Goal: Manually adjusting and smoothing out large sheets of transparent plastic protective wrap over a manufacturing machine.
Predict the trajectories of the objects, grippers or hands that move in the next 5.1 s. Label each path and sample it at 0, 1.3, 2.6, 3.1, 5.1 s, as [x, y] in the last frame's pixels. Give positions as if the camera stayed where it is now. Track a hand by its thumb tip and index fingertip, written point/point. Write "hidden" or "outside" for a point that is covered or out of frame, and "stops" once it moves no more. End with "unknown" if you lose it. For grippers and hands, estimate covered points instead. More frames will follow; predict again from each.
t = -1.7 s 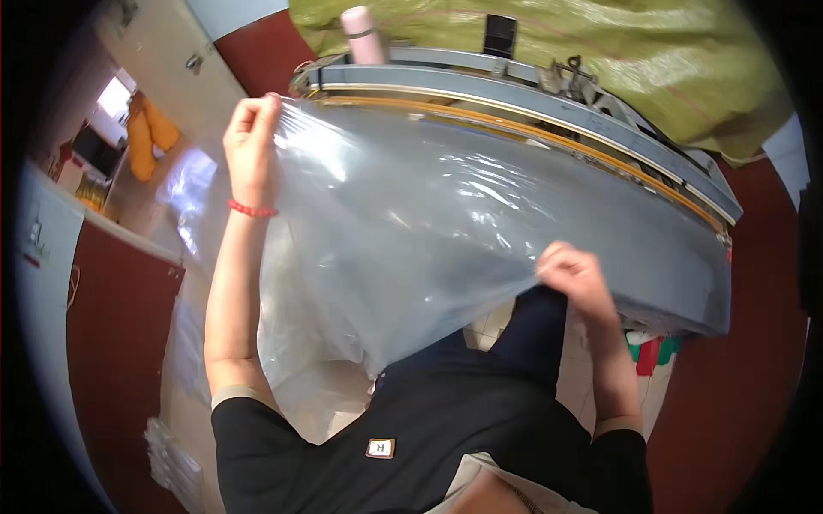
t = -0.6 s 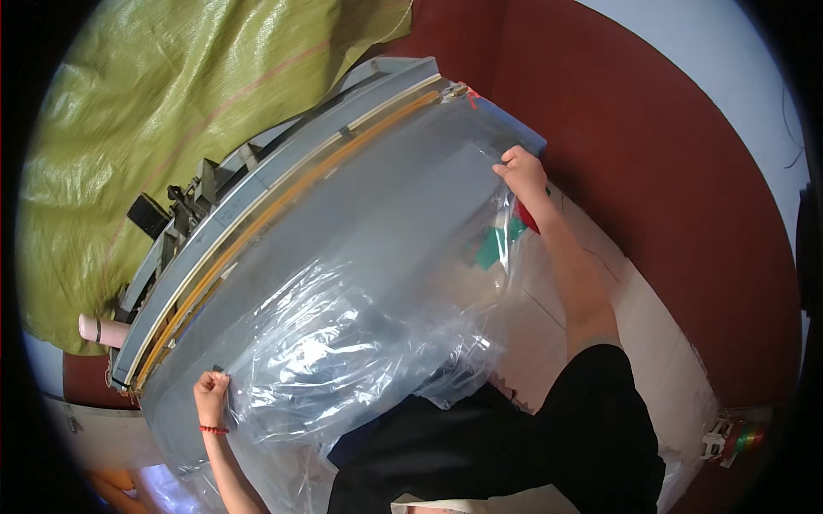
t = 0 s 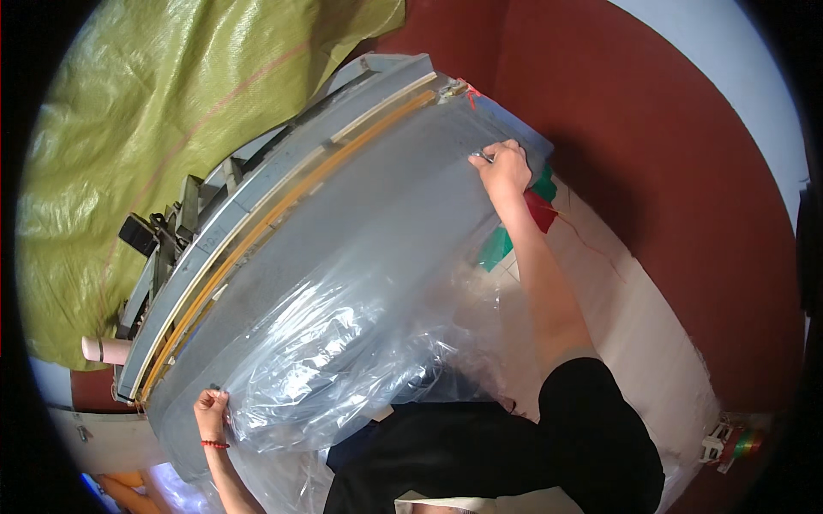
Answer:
large transparent plastic sheet: [354, 328] [274, 409] [281, 390] [287, 334] [241, 445]
left hand: [224, 394]/[221, 399] [213, 445]/[191, 433] [188, 406]/[186, 408] [155, 392]/[160, 395] [173, 466]/[170, 463]
right hand: [475, 156]/[491, 155] [507, 118]/[517, 117] [564, 103]/[561, 102] [454, 102]/[458, 105] [195, 398]/[181, 384]

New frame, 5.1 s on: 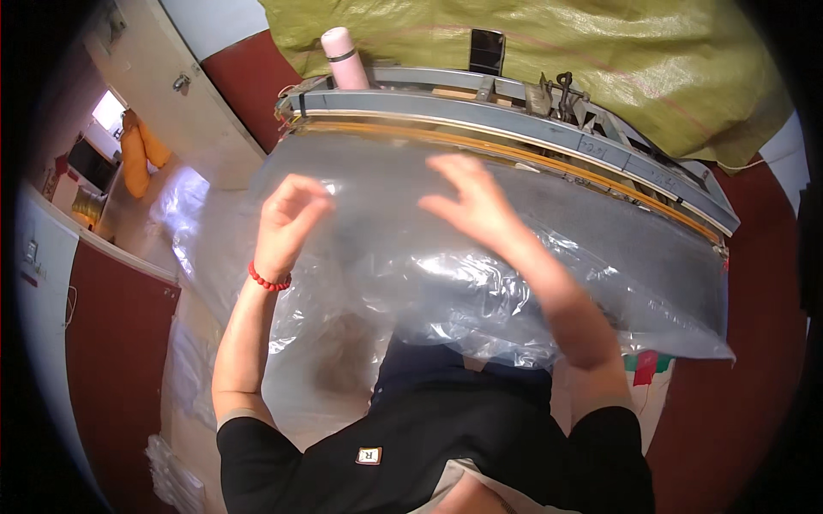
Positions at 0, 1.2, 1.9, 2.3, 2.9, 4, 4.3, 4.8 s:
large transparent plastic sheet: [444, 276] [506, 296] [560, 331] [563, 329] [452, 285] [449, 294] [453, 303] [468, 298]
left hand: [320, 202]/[322, 196] [276, 169]/[264, 159] [659, 307]/[655, 300] [656, 330]/[666, 323] [190, 204]/[191, 186] [351, 224]/[349, 202] [357, 203]/[349, 199] [361, 194]/[355, 189]
right hand: [450, 198]/[450, 174] [720, 300]/[722, 305] [720, 291]/[721, 300] [719, 291]/[721, 299] [724, 293]/[726, 299] [731, 298]/[729, 303] [752, 327]/[748, 326] [751, 325]/[745, 323]

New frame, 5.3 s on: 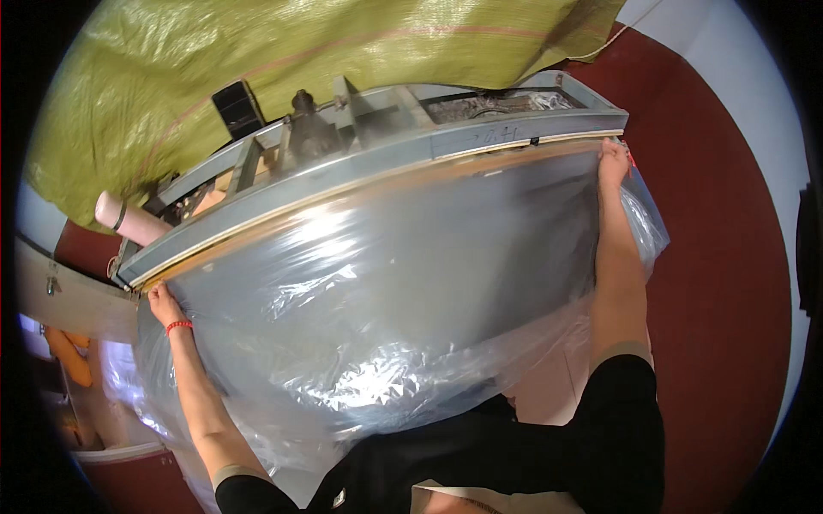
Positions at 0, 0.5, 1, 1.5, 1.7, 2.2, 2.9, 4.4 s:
large transparent plastic sheet: [386, 308] [387, 303] [370, 318] [356, 346] [338, 356] [292, 380] [255, 409] [284, 407]
left hand: [160, 277]/[164, 283] [156, 275]/[163, 279] [159, 288]/[159, 288] [197, 316]/[199, 315] [197, 317]/[200, 316] [202, 317]/[203, 312] [310, 379]/[299, 373] [320, 364]/[309, 341]
right hand: [609, 142]/[609, 147] [626, 144]/[622, 146] [636, 155]/[632, 153] [569, 391]/[565, 393] [543, 426]/[540, 425] [524, 452]/[525, 451] [346, 314]/[350, 307] [528, 448]/[531, 455]

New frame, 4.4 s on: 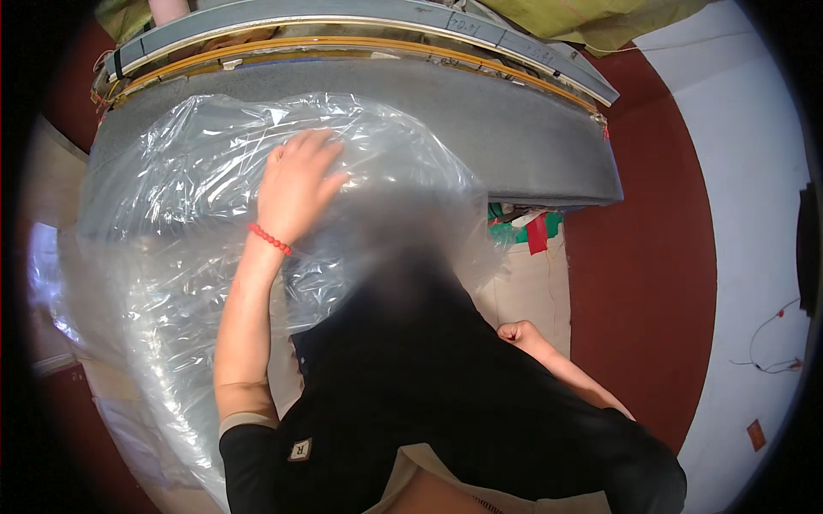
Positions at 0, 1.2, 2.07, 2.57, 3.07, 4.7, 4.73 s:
large transparent plastic sheet: [270, 231] [270, 224] [271, 234] [268, 225] hidden [206, 255] [208, 255]
right hand: [498, 340]/[502, 348] [492, 340]/[490, 337] [480, 320]/[473, 317] [472, 318]/[469, 313] [493, 343]/[491, 335] [250, 105]/[251, 98] [251, 103]/[254, 97]

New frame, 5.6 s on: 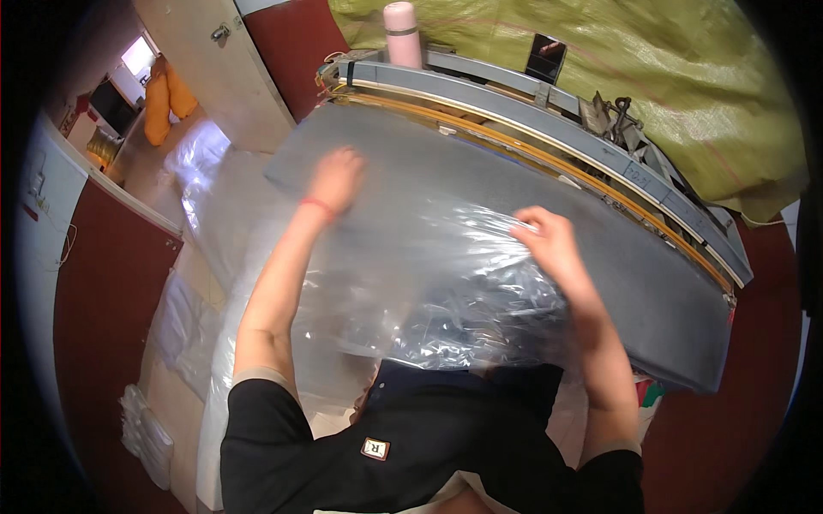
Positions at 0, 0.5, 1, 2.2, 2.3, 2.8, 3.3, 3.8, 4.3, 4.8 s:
large transparent plastic sheet: [399, 276] [457, 310] [451, 252] [594, 332] [586, 330] [521, 299] [462, 303] [493, 294] [517, 295] [549, 282]
left hand: [360, 175]/[363, 163] [378, 230]/[394, 222] [316, 133]/[301, 116] [692, 341]/[693, 337] [659, 377]/[664, 377] [298, 122]/[305, 127] [412, 231]/[415, 205] [459, 202]/[454, 199] [485, 176]/[479, 172] [415, 117]/[416, 124]
right hand: [513, 229]/[518, 219] [737, 365]/[735, 363] [725, 337]/[723, 338] [718, 325]/[716, 327] [716, 320]/[715, 321] [719, 330]/[719, 331] [722, 331]/[721, 335] [724, 333]/[723, 335] [740, 365]/[738, 362] [716, 285]/[714, 287]

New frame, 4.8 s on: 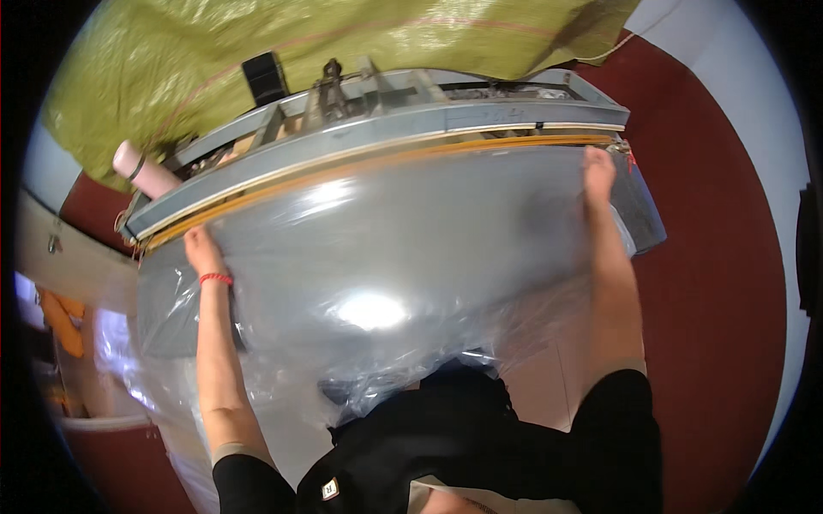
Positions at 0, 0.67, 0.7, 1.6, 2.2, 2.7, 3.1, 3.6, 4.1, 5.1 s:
large transparent plastic sheet: [399, 283] [399, 272] [397, 275] [357, 354] [330, 366] [339, 315] [368, 303] [489, 299] [465, 300] [341, 305]
left hand: [203, 219]/[208, 224] [187, 229]/[190, 225] [185, 231]/[188, 226] [294, 269]/[294, 274] [305, 274]/[293, 258] [219, 347]/[216, 345] [197, 274]/[176, 248] [574, 253]/[568, 245] [510, 389]/[530, 382] [211, 286]/[199, 261]
right hand: [598, 148]/[598, 151] [593, 141]/[596, 141] [593, 141]/[597, 141] [408, 252]/[398, 202] [335, 254]/[331, 254] [633, 177]/[629, 184] [649, 187]/[647, 185] [635, 176]/[629, 184] [633, 177]/[628, 182] [651, 186]/[651, 192]

